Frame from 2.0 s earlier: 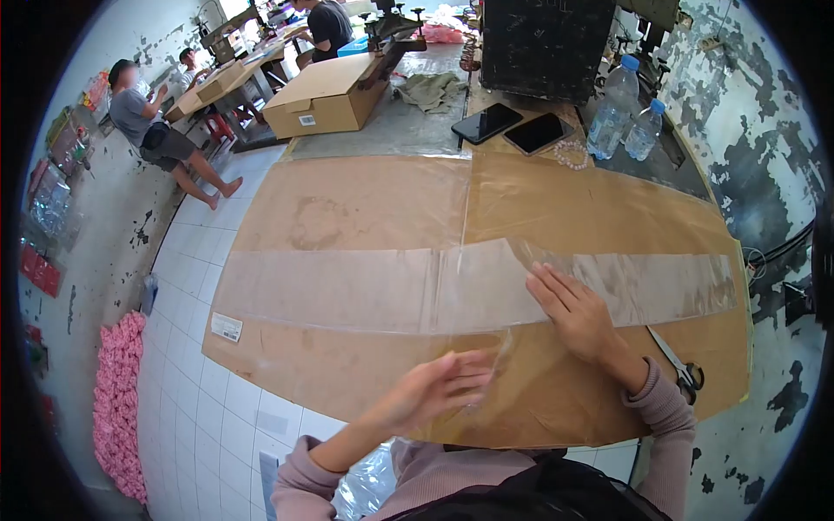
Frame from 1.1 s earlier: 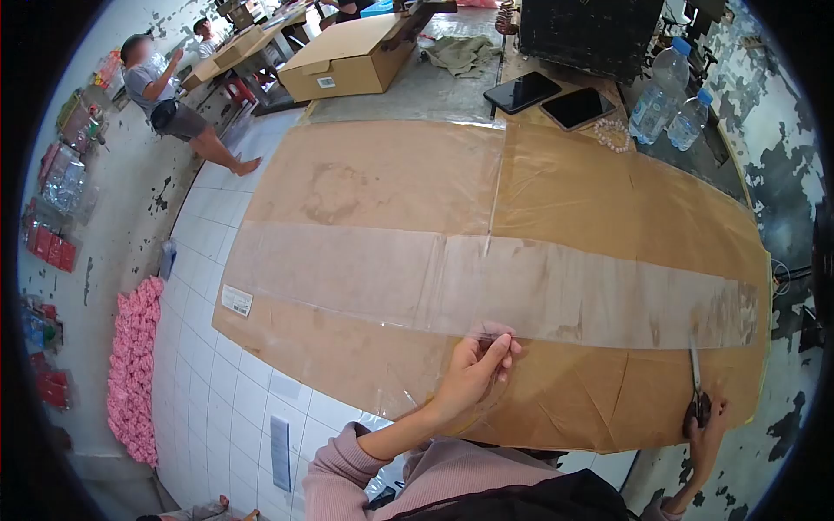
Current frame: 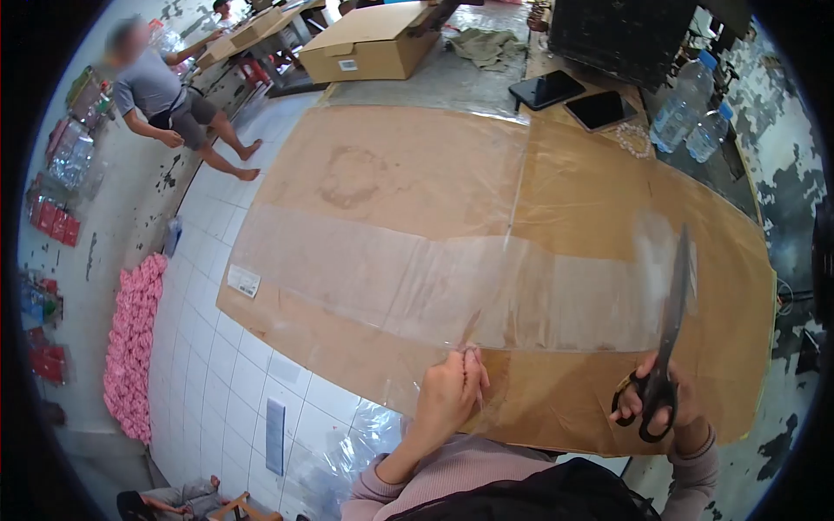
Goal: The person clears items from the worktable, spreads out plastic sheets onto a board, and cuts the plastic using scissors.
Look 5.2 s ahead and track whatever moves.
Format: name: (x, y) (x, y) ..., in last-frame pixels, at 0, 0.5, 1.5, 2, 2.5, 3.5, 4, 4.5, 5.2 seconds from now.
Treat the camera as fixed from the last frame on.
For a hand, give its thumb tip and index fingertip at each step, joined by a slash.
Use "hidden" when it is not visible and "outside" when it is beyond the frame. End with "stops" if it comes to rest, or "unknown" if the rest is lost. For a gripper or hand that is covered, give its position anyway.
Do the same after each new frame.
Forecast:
black-handled scissors: (662, 358) (666, 308) (602, 382) (557, 367) (547, 364) (550, 362) (546, 369) (489, 358) (487, 354)
long clear plastic sheet: (456, 289) (475, 292) (468, 293) (441, 287) (439, 284) (431, 280) (437, 286) (425, 292) (421, 289)
left hand: (472, 354)/(476, 362) (481, 356)/(477, 363) (473, 348)/(482, 362) (464, 348)/(478, 359) (465, 349)/(481, 360) (435, 338)/(451, 343) (433, 340)/(453, 352) (441, 349)/(461, 363) (444, 349)/(463, 364)
right hand: (666, 423)/(635, 369) (650, 331)/(669, 291) (606, 417)/(603, 396) (563, 398)/(569, 386) (556, 398)/(560, 380) (566, 401)/(561, 376) (563, 400)/(563, 386) (503, 387)/(511, 379) (500, 385)/(504, 373)

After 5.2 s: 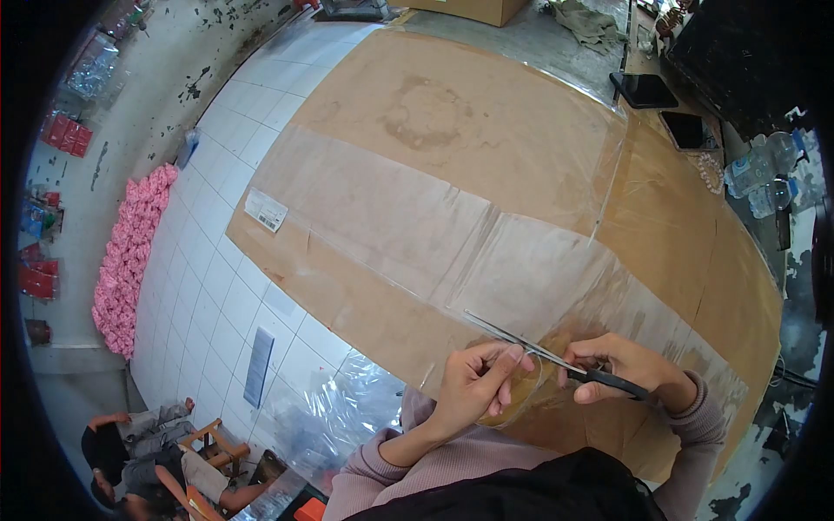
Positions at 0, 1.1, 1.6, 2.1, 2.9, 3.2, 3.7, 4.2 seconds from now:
black-handled scissors: (568, 366) (567, 366) (572, 362) (563, 362) (556, 370) (562, 374) (550, 372) (549, 372)
long clear plastic sheet: (502, 271) (496, 267) (493, 261) (487, 265) stops
left hand: (517, 348)/(528, 366) (518, 348)/(532, 364) (433, 292)/(449, 314) (442, 303)/(454, 327) stops
right hand: (570, 401)/(566, 383) (569, 408)/(568, 386) (573, 400)/(574, 383) (567, 397)/(567, 383) (560, 412)/(564, 389) (563, 409)/(565, 395) (550, 413)/(553, 394) (548, 411)/(553, 392)

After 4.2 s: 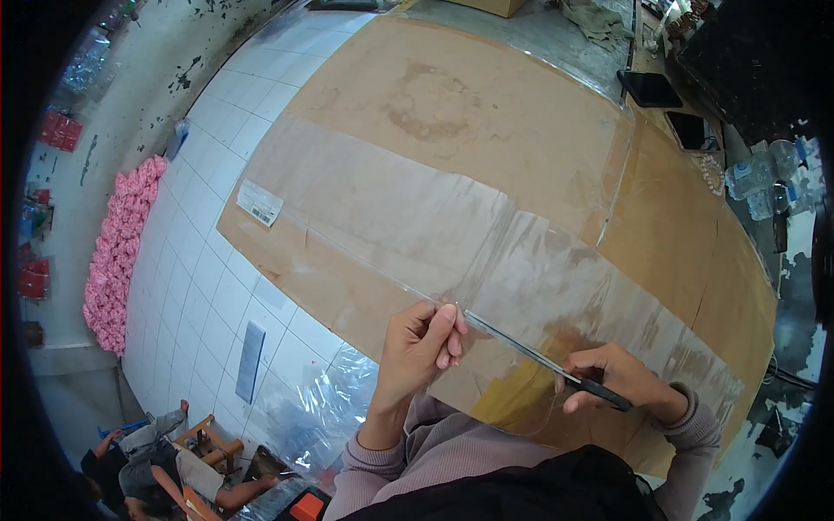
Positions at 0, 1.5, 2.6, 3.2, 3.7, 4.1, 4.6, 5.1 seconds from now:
black-handled scissors: (560, 373) (646, 462) (627, 434) (634, 439) (627, 434) stops
long clear plastic sheet: (495, 263) (660, 333) (646, 348) (661, 344) (656, 348) stops
left hand: (448, 304)/(462, 328) (647, 384)/(646, 401) (632, 417)/(617, 438) (625, 400)/(648, 394) (628, 401)/(651, 403) (627, 407)/(652, 403) (625, 406)/(651, 398) (625, 405)/(648, 395)
right hand: (560, 412)/(564, 392) (651, 489)/(618, 479) (614, 468)/(601, 441) (625, 463)/(609, 443) (604, 463)/(606, 440) (603, 460)/(602, 439) (610, 458)/(603, 443) (609, 456)/(600, 445)

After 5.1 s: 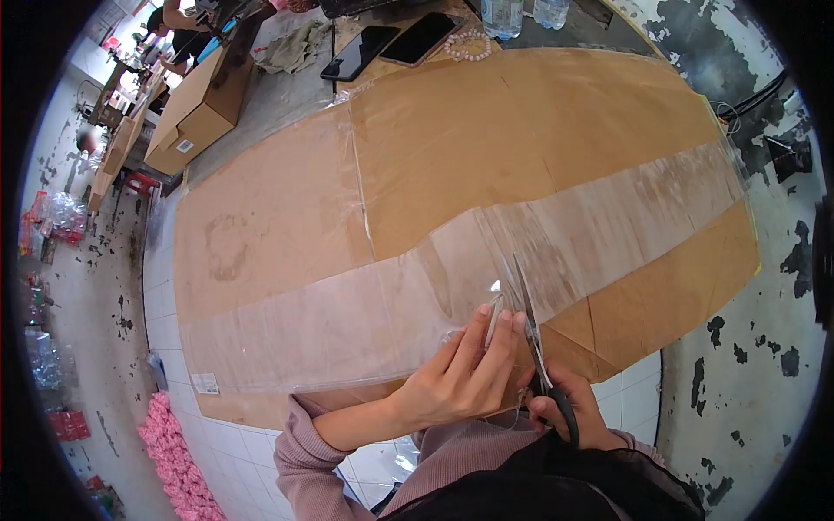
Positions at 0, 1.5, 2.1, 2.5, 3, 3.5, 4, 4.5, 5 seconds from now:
black-handled scissors: (538, 358) (529, 341) (521, 334) (513, 320) (515, 319) (502, 375) (485, 364) stops
long clear plastic sheet: (463, 276) (438, 280) (431, 275) (411, 291) (405, 295) (238, 294) (208, 317) (261, 384) (262, 388)
shorter translucent plastic strip: hidden hidden hidden hidden hidden (601, 214) (601, 214) (515, 142) (460, 143)
left hand: (490, 347)/(512, 317) (481, 339)/(492, 305) (473, 335)/(483, 302) (471, 349)/(481, 317) (464, 350)/(474, 319) (280, 267)/(282, 223) (169, 289)/(177, 269) (346, 413)/(341, 398) (347, 412)/(349, 401)
right hand: (526, 400)/(526, 388) (511, 389)/(518, 361) (501, 376)/(510, 354) (499, 359)/(503, 331) (498, 351)/(501, 333) (503, 411)/(517, 369) (557, 342)/(537, 294) (371, 215)/(351, 187) (292, 231)/(287, 240)

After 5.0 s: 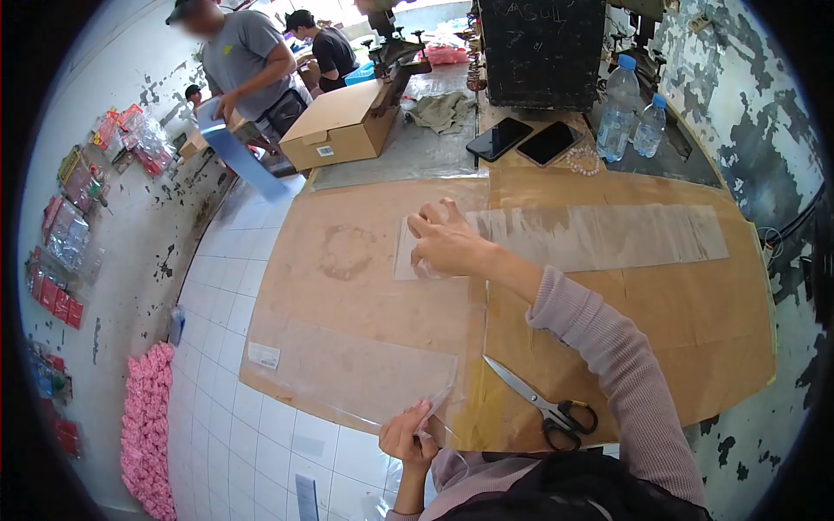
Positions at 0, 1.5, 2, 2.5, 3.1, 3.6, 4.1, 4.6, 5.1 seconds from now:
long clear plastic sheet: (352, 374) (352, 370) (351, 373) (354, 371) (353, 370) (353, 370) (351, 371) (368, 381) (359, 376)
right hand: (430, 260)/(421, 266) (431, 258)/(410, 256) (432, 258)/(412, 248) (433, 257)/(413, 247) (432, 257)/(412, 246) (449, 262)/(449, 266) (474, 270)/(464, 275) (469, 272)/(460, 276) (462, 270)/(453, 275)

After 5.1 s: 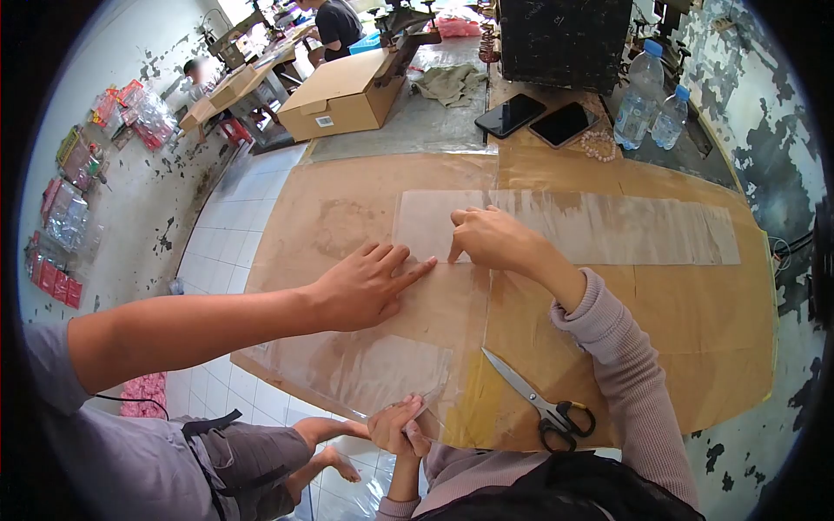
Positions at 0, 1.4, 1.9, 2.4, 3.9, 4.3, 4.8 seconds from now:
left hand: (409, 420)/(415, 405) (409, 420)/(415, 406) (409, 420)/(416, 407) (408, 421)/(416, 406) (411, 417)/(417, 402) (409, 420)/(417, 406) (423, 404)/(431, 388)
right hand: (464, 255)/(455, 259) (473, 254)/(459, 260) (467, 261)/(463, 260) (467, 264)/(461, 261) (477, 260)/(453, 260) (482, 263)/(451, 263) (506, 392)/(477, 370)

